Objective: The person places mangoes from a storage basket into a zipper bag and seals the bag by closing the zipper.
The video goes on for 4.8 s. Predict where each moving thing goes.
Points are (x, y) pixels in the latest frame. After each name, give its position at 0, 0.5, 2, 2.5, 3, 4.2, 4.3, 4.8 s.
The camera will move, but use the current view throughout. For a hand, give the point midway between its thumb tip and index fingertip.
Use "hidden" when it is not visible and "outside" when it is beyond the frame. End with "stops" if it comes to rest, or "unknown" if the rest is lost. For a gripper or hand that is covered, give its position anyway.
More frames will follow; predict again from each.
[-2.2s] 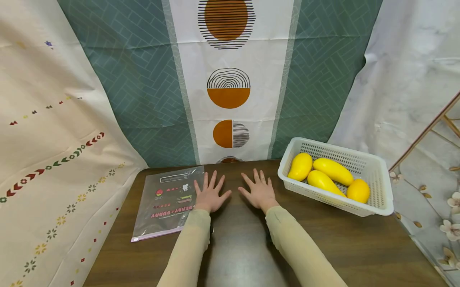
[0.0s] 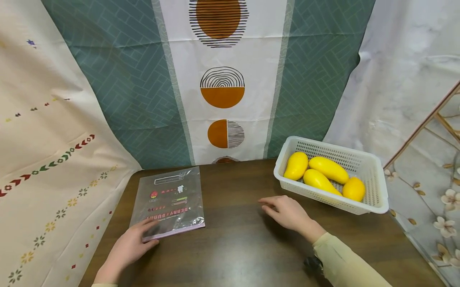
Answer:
clear zipper bag with pink zipper: (167, 203) (168, 202) (172, 202) (175, 202) (201, 203) (218, 198) stops
left hand: (157, 233) (145, 240) (144, 244) (149, 244) (169, 240) (188, 227) (187, 226) (186, 220)
right hand: (259, 205) (262, 211) (251, 218) (246, 220) (239, 218) (243, 214) stops

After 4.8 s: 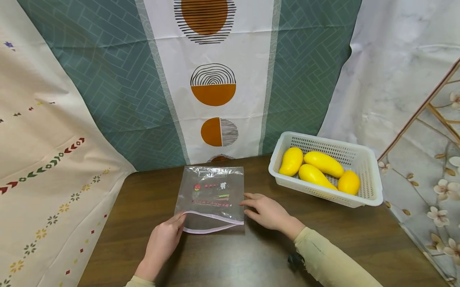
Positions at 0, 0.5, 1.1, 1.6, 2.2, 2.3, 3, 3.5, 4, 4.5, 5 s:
left hand: (181, 221) (181, 217) (182, 219) (183, 219) (184, 218) (184, 217) (185, 215) (187, 215) stops
right hand: (240, 209) (242, 208) (248, 205) (258, 200) (270, 189) (274, 187) (290, 178) (296, 179) (300, 177) (303, 174) (304, 172)

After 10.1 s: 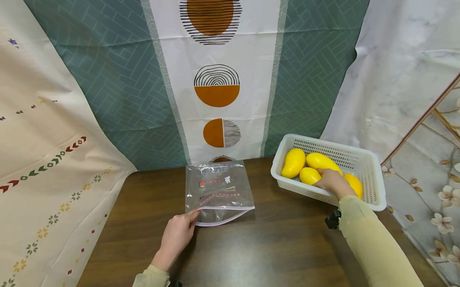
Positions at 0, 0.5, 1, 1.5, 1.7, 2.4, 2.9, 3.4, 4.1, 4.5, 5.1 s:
long yellow mango: hidden hidden (318, 178) (317, 175) (316, 173) (307, 170) (307, 163) (300, 164) (287, 174) (279, 182) (274, 191)

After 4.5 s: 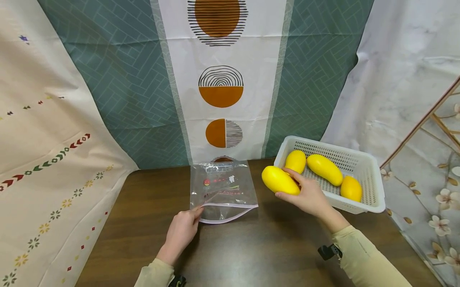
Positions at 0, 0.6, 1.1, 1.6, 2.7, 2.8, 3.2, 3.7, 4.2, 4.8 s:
long yellow mango: (281, 182) (276, 191) (268, 200) (258, 212) (245, 222) (244, 222) (237, 221) (231, 221) (227, 220) (225, 217)
right hand: (278, 182) (272, 190) (264, 200) (254, 211) (240, 222) (240, 222) (234, 223) (227, 222) (223, 219) (223, 214)

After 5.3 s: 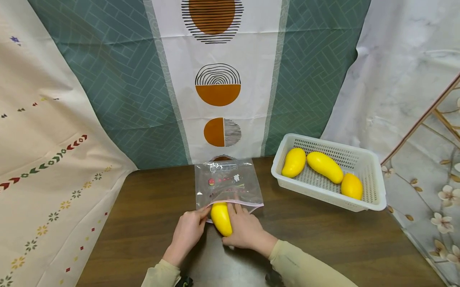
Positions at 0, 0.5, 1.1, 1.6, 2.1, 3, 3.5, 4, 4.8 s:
long yellow mango: (221, 218) (221, 213) (221, 213) (220, 213) (219, 211) (219, 210) (218, 207) (216, 203) (214, 200)

